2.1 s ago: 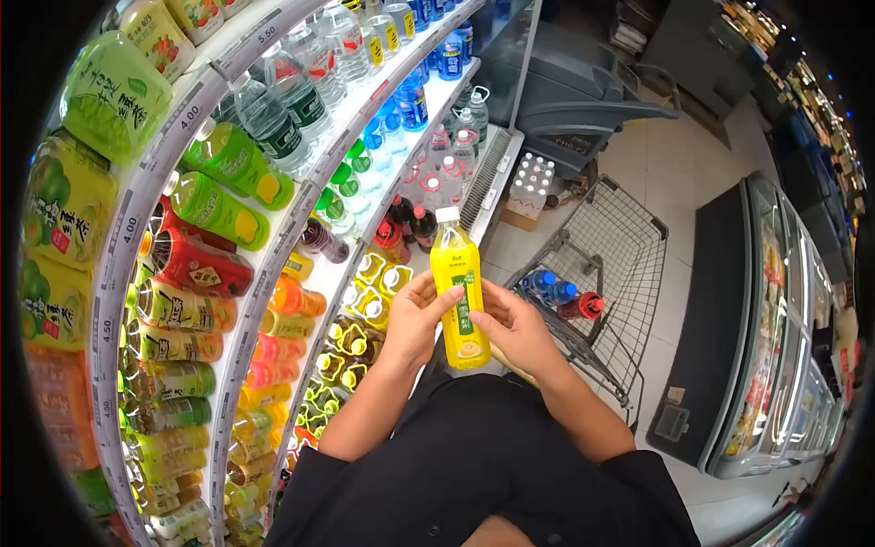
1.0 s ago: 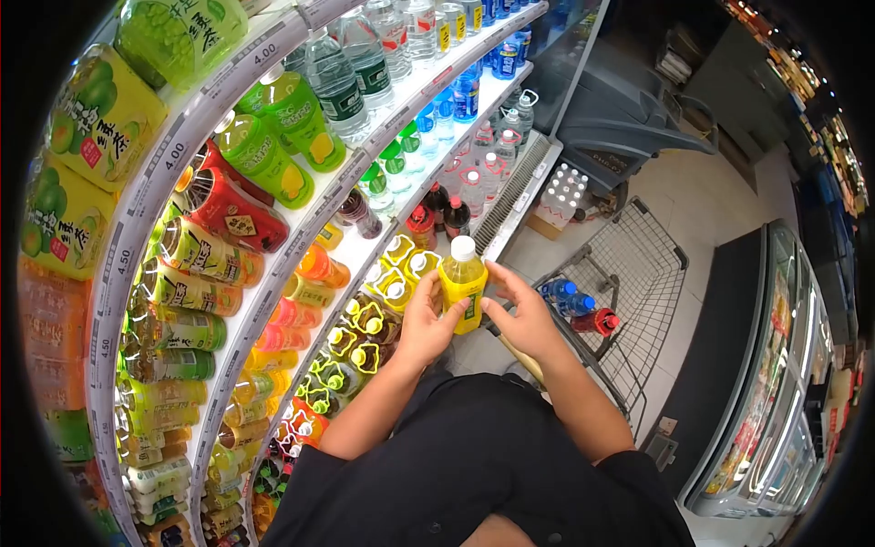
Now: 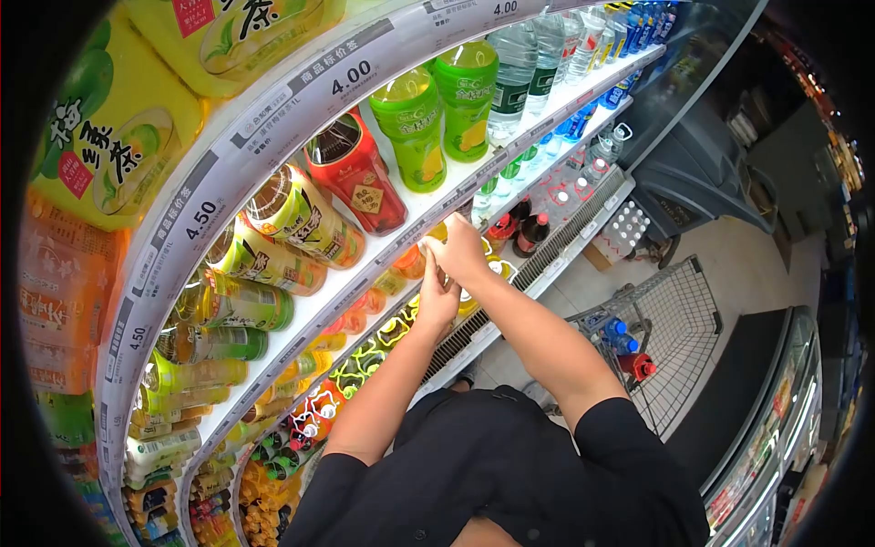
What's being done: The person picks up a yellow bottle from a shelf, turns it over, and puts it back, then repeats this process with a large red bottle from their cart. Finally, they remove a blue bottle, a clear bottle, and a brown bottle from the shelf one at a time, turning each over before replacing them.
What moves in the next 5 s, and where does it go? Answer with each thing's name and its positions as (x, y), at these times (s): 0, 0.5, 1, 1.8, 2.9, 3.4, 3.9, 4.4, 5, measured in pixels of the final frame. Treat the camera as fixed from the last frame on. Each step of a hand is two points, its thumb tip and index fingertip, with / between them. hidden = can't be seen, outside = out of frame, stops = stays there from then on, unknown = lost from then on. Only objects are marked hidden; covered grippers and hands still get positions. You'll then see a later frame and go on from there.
large red tea bottle: (634, 365) (634, 365) (634, 365) (634, 365) (652, 372) (751, 402) (706, 425) (703, 392) (699, 374)
metal shopping cart: (654, 345) (654, 345) (654, 345) (657, 361) (682, 352) (710, 373) (721, 385) stops
left hand: (463, 279)/(429, 244) (463, 278)/(424, 241) (496, 302)/(475, 276) (606, 441)/(641, 397) (630, 421)/(644, 389) (657, 426)/(697, 380) (708, 451)/(721, 420) (724, 416)/(728, 387) (727, 385)/(723, 368)
right hand: (425, 239)/(436, 216) (420, 240)/(433, 219) (507, 299)/(509, 282) (661, 401)/(668, 396) (667, 373)/(674, 375) (775, 415)/(780, 419) (764, 441)/(779, 430) (713, 435)/(732, 406) (717, 416)/(734, 386)

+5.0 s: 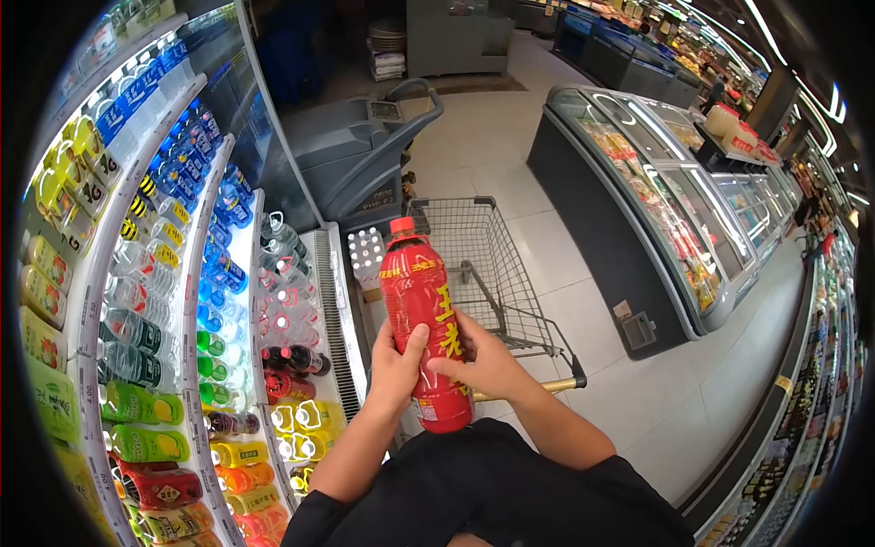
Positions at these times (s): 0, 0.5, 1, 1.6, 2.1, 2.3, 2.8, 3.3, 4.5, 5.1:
large red tea bottle: (425, 328) (439, 323) (453, 318) (426, 331) (425, 327) (421, 326) (412, 333) (414, 328) (413, 336) (395, 348)
left hand: (422, 325)/(417, 311) (442, 324)/(432, 306) (442, 346)/(434, 318) (421, 347)/(435, 333) (404, 343)/(409, 324) (399, 349)/(398, 328) (390, 357)/(399, 332) (414, 358)/(398, 323) (389, 350)/(394, 331) (357, 347)/(399, 332)
right hand: (433, 363)/(441, 307) (444, 369)/(459, 316) (458, 364)/(463, 315) (448, 369)/(452, 318) (424, 383)/(432, 320) (422, 377)/(427, 325) (417, 383)/(409, 338) (415, 380)/(428, 324) (413, 385)/(427, 328) (404, 383)/(405, 332)

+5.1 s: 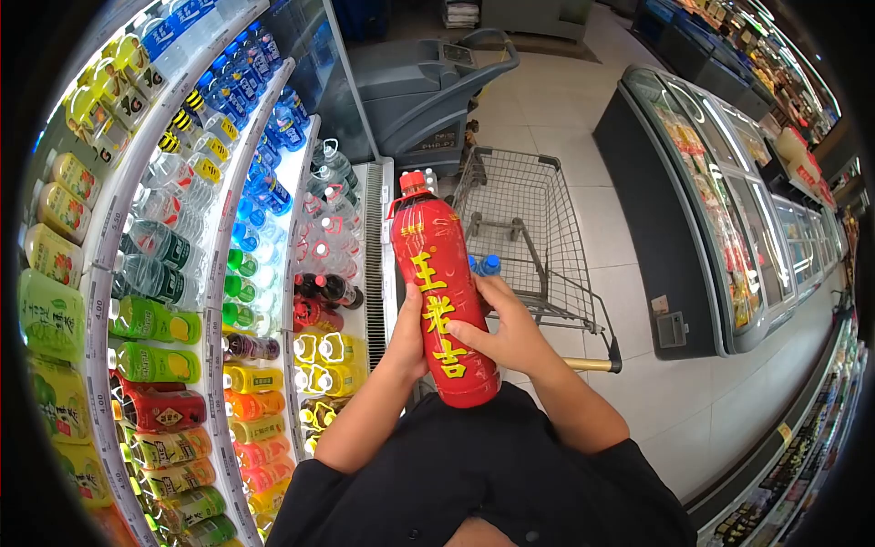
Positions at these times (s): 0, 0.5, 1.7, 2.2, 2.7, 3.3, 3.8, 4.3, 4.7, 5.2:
large red tea bottle: (442, 291) (451, 283) (446, 292) (453, 289) (457, 282) (436, 283) (393, 303) (332, 313) (339, 311) (335, 318)
left hand: (405, 283)/(453, 275) (436, 289)/(431, 262) (417, 287)/(434, 267) (427, 288)/(433, 261) (448, 289)/(433, 257) (459, 295)/(424, 259) (426, 316)/(360, 287) (362, 311)/(311, 299) (351, 374)/(324, 361) (342, 403)/(323, 389)
right hand: (451, 331)/(462, 275) (451, 313)/(457, 276) (480, 297)/(468, 268) (486, 290)/(472, 263) (462, 307)/(470, 258) (440, 335)/(452, 263) (428, 326)/(369, 235) (322, 327)/(296, 290) (329, 320)/(317, 296) (327, 327)/(317, 306)

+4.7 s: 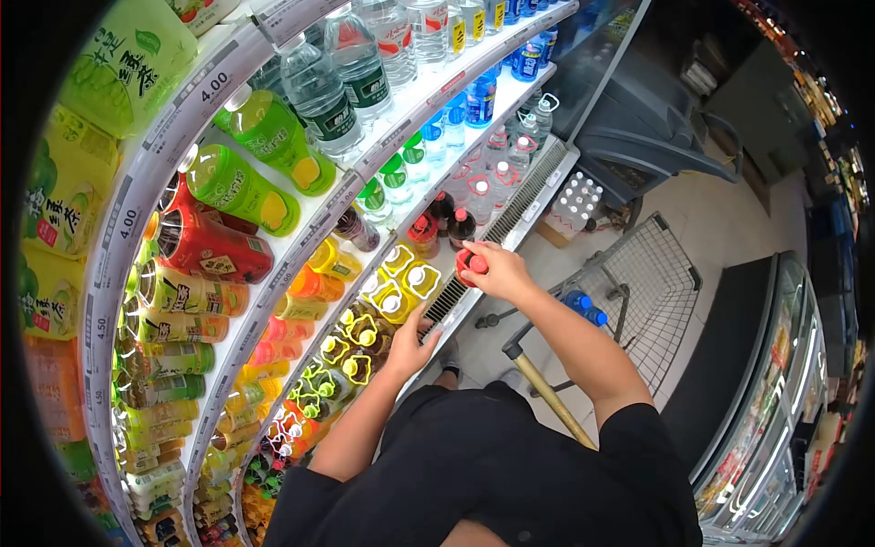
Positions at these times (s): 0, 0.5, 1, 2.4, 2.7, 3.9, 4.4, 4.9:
large red tea bottle: (470, 267) (447, 258) (444, 260) (442, 250) stops
metal shopping cart: (622, 308) (622, 308) (622, 308) (611, 322) (619, 322) (664, 302) (674, 289) (681, 284)
left hand: (440, 336)/(423, 303) (409, 352)/(399, 324) (410, 352)/(404, 322) (544, 386)/(584, 361) (551, 385)/(598, 356) (636, 335)/(664, 303) (650, 313)/(676, 284) (659, 297)/(683, 267)
right hand: (464, 276)/(468, 242) (438, 264)/(442, 237) (440, 267)/(439, 241) (588, 437)/(626, 409) (596, 449)/(616, 430) (667, 391)/(669, 396) (676, 371)/(678, 382) (684, 356)/(689, 363)

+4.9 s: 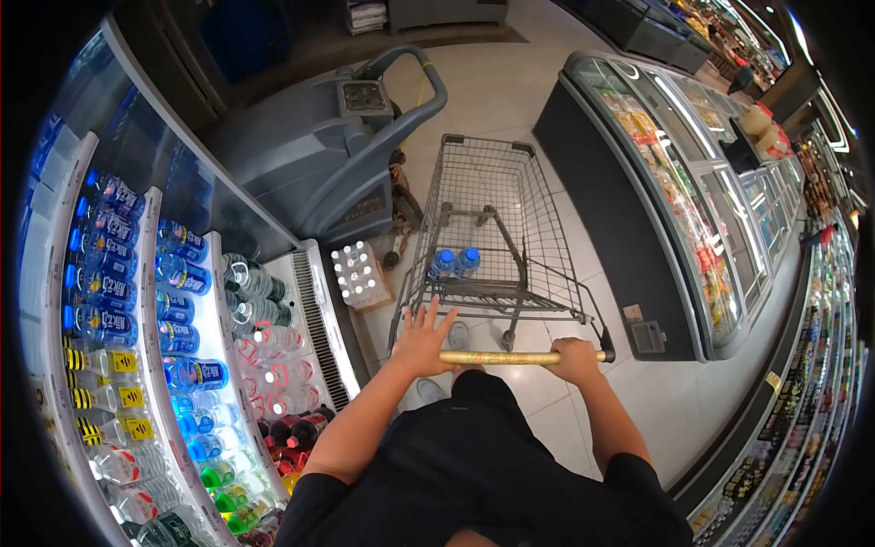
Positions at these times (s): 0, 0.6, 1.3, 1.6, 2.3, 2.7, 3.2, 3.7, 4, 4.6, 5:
blue sports drink bottle: (468, 263) (468, 263) (463, 264) (473, 261) (488, 234) (420, 257) (361, 258) (374, 245) (366, 250) (345, 274) (312, 317)
metal shopping cart: (495, 246) (479, 213) (473, 195) (477, 189) (490, 193) (473, 198) stops
left hand: (459, 368)/(455, 308) (453, 324)/(448, 270) (442, 299)/(441, 255) (442, 295)/(440, 254) (442, 284)/(428, 239) (416, 247)/(397, 169) (296, 207)/(310, 191) (275, 191)/(305, 189) (260, 206)/(287, 200) (240, 266)/(237, 258) (211, 329)/(213, 322)
right hand: (545, 359)/(558, 355) (479, 237)/(482, 223) (464, 234)/(464, 223) (476, 229)/(482, 215) (498, 184)/(508, 170) (404, 179)/(414, 144) (318, 233)/(335, 176) (311, 207)/(315, 180) (297, 218)/(298, 190) (260, 272)/(252, 244) (225, 334)/(212, 313)

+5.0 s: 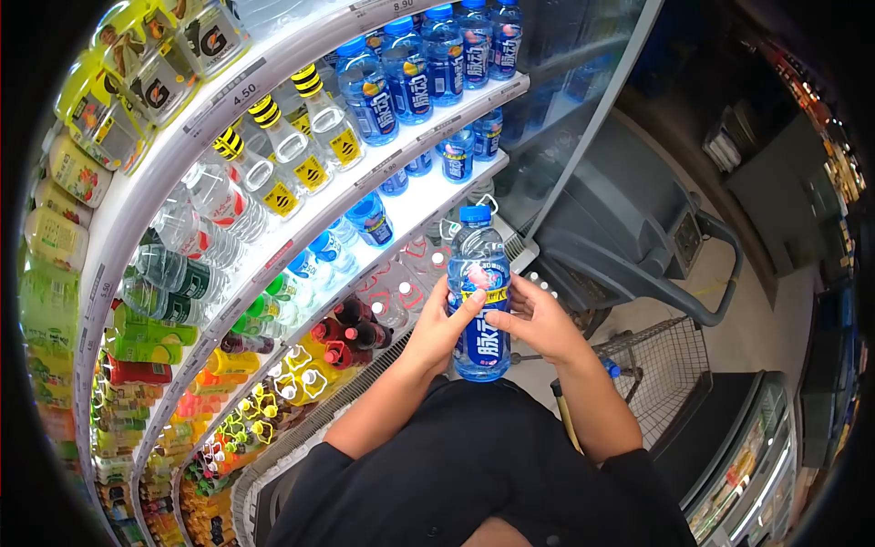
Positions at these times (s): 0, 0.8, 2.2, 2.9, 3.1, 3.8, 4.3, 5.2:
blue sports drink bottle: (479, 297) (460, 301) (496, 290) (541, 299) (555, 300) (592, 324) (623, 344) (665, 409)
left hand: (481, 292)/(475, 272) (445, 285)/(456, 275) (461, 282)/(461, 261) (539, 302)/(534, 274) (559, 314)/(543, 277) (569, 356)/(580, 313) (610, 375)/(613, 324) (640, 427)/(666, 394)
right hand: (489, 318)/(488, 271) (467, 317)/(464, 277) (493, 326)/(502, 271) (533, 342)/(571, 283) (538, 334)/(583, 289) (585, 369)/(603, 315) (605, 370)/(631, 339) (655, 423)/(677, 405)

